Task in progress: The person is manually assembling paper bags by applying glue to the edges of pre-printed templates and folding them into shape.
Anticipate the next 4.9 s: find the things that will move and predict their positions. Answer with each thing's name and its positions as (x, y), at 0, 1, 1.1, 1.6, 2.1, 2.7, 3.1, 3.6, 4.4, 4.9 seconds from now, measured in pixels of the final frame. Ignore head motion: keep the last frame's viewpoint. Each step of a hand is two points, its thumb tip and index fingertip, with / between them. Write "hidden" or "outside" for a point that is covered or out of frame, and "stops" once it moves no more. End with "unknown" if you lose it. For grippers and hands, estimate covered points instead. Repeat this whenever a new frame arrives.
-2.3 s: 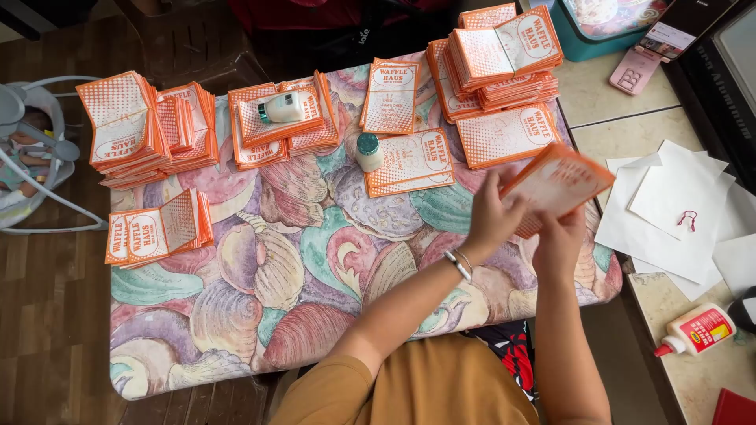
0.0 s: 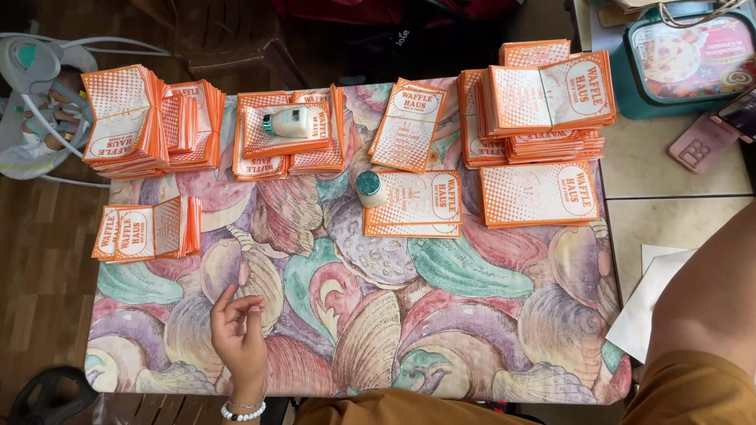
small white bottle with teal cap: (371, 189) (371, 189) (371, 189) (347, 174) (352, 177) stops
orange and white Waffle Haus bag template: (413, 201) (413, 201) (413, 201) (419, 201) (413, 214) (402, 247) (399, 283) (415, 291) (424, 346) (394, 310)
left hand: (254, 306)/(235, 286) (349, 238)/(323, 214) (366, 215)/(326, 182) (369, 183)/(339, 160) (368, 187)/(340, 164) (371, 234)/(331, 199) (361, 278)/(358, 273) (373, 301)/(369, 282) (396, 354)/(396, 333) (356, 320)/(364, 326)

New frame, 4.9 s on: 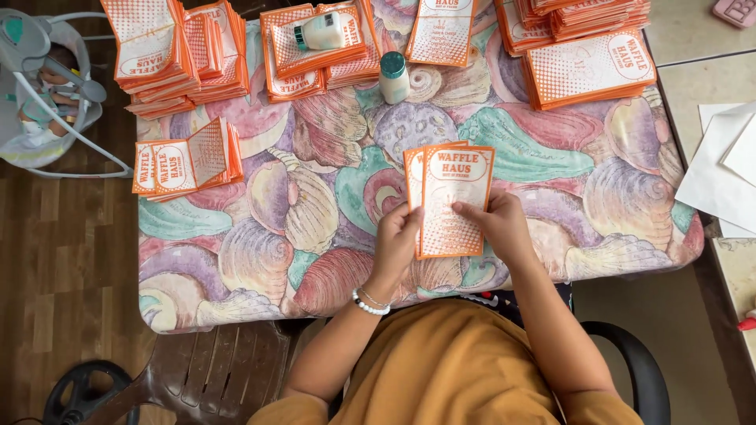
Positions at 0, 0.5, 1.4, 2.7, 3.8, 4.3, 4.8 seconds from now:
orange and white Waffle Haus bag template: (455, 201) (441, 206) (468, 198) (560, 187) (505, 186) (573, 179) (569, 184)
orange and white Waffle Haus bag template: hidden hidden hidden (423, 188) (424, 208) stops
orange and white Waffle Haus bag template: hidden hidden hidden (485, 193) (462, 205) (488, 198) (485, 195)
left hand: (423, 206)/(430, 214) (401, 222)/(398, 215) (380, 260)/(379, 217) (473, 194)/(466, 182) (436, 242)/(444, 208) (474, 252)/(484, 221) (528, 264)/(548, 228)
right hand: (447, 205)/(458, 199) (444, 209)/(452, 209) (485, 203)/(490, 208) (552, 196)/(550, 188) (507, 186)/(518, 186) (577, 180)/(595, 199) (591, 172)/(603, 194)

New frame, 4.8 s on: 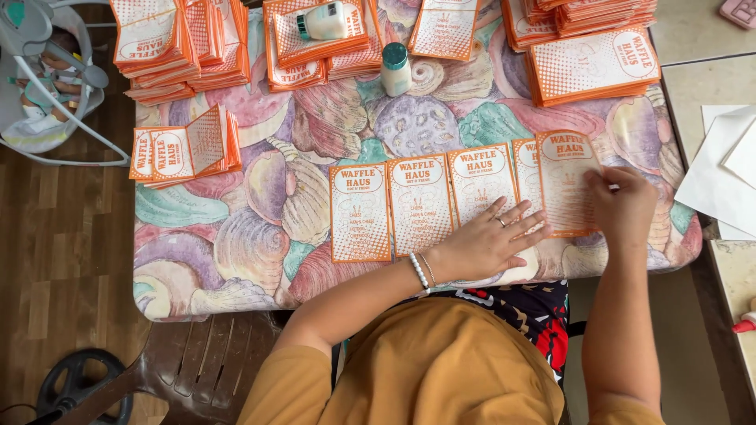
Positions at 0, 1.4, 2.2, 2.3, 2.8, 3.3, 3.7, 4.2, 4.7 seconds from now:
orange and white Waffle Haus bag template: (569, 183) (629, 174) (579, 198) (597, 187) (608, 188) (603, 190) stops
orange and white Waffle Haus bag template: (532, 185) (532, 164) stops
white glue bottle with red nozzle: hidden outside outside outside outside outside outside outside (611, 259)
left hand: (525, 262)/(547, 226) (533, 268)/(547, 231) (566, 199)/(567, 205) (547, 199)/(544, 207) (544, 204)/(547, 186) (579, 238)/(607, 224) (572, 243)/(602, 230) (562, 237)/(572, 222) (550, 242)/(561, 221)
right hand: (591, 172)/(603, 194) (666, 206)/(667, 209) (631, 226)/(639, 228) (672, 215)/(682, 215) (680, 205)/(693, 205) outside (755, 284)/outside (743, 292)/outside (594, 242)/(617, 256)

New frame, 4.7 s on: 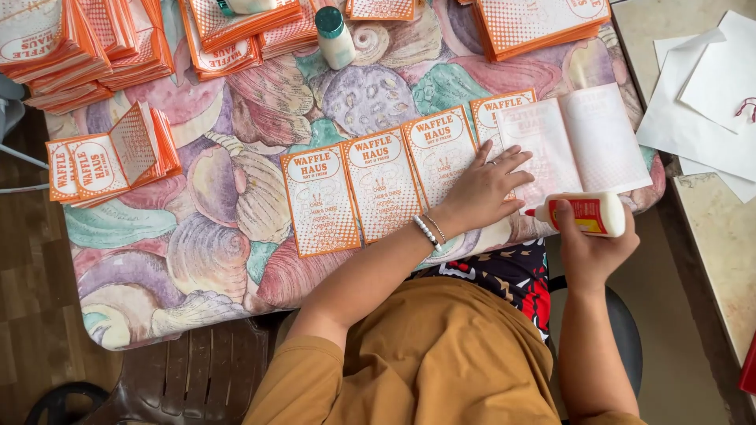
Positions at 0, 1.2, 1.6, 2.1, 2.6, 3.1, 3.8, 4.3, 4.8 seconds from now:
white glue bottle with red nozzle: (584, 214) (605, 205) (611, 207) (611, 205) (588, 211) (628, 200) (647, 203) (639, 200) (629, 200)
right hand: (565, 198)/(589, 209) (592, 187)/(625, 190) (600, 189)/(629, 206) (599, 184)/(630, 191) (575, 194)/(608, 209) (619, 182)/(650, 191) (643, 185)/(674, 191) (628, 180)/(659, 194) (624, 184)/(664, 193)

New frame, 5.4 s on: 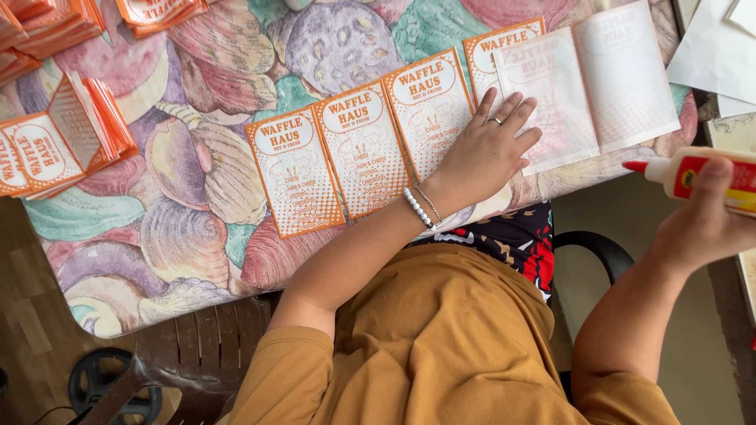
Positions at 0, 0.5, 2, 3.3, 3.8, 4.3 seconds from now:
orange and white Waffle Haus bag template: (585, 89) (583, 92) (571, 99) (562, 95) stops
white glue bottle with red nozzle: (712, 179) (735, 214) (622, 173) (562, 185) (578, 182) (626, 180)
left hand: (523, 160)/(532, 138) (521, 133)/(548, 119) (492, 168)/(532, 134) (510, 175)/(521, 144) stops
right hand: (725, 164)/(748, 169) (745, 198)/outside (617, 158)/(629, 159) (542, 166)/(571, 177) (560, 162)/(592, 178) (607, 158)/(641, 177)

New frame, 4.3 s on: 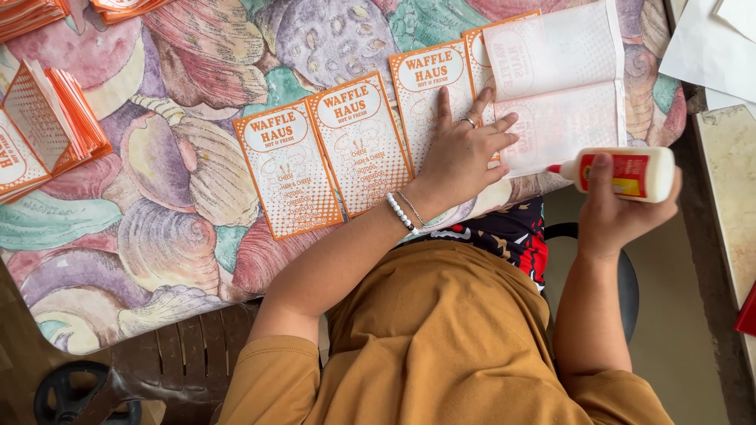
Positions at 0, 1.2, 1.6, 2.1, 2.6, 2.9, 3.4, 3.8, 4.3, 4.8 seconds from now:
white glue bottle with red nozzle: (621, 174) (681, 160) (644, 162) (680, 160) (693, 158) (709, 157) (672, 159) (695, 162) (710, 157) (755, 192)
left hand: (507, 169)/(516, 139) (503, 171)/(514, 142) (504, 172)/(514, 142) (503, 171)/(512, 145) (502, 171)/(513, 143) (503, 171)/(514, 143) (502, 172)/(513, 143) (504, 171)/(511, 147) (506, 170)/(510, 146) (520, 100)/(486, 30)
right hand: (604, 152)/(635, 170) (668, 137)/(712, 144) (632, 142)/(666, 152) (662, 138)/(711, 145) (680, 135)/(726, 140) (700, 134)/(744, 138) (662, 138)/(707, 146) (680, 138)/(721, 148) (701, 137)/(753, 146) outside

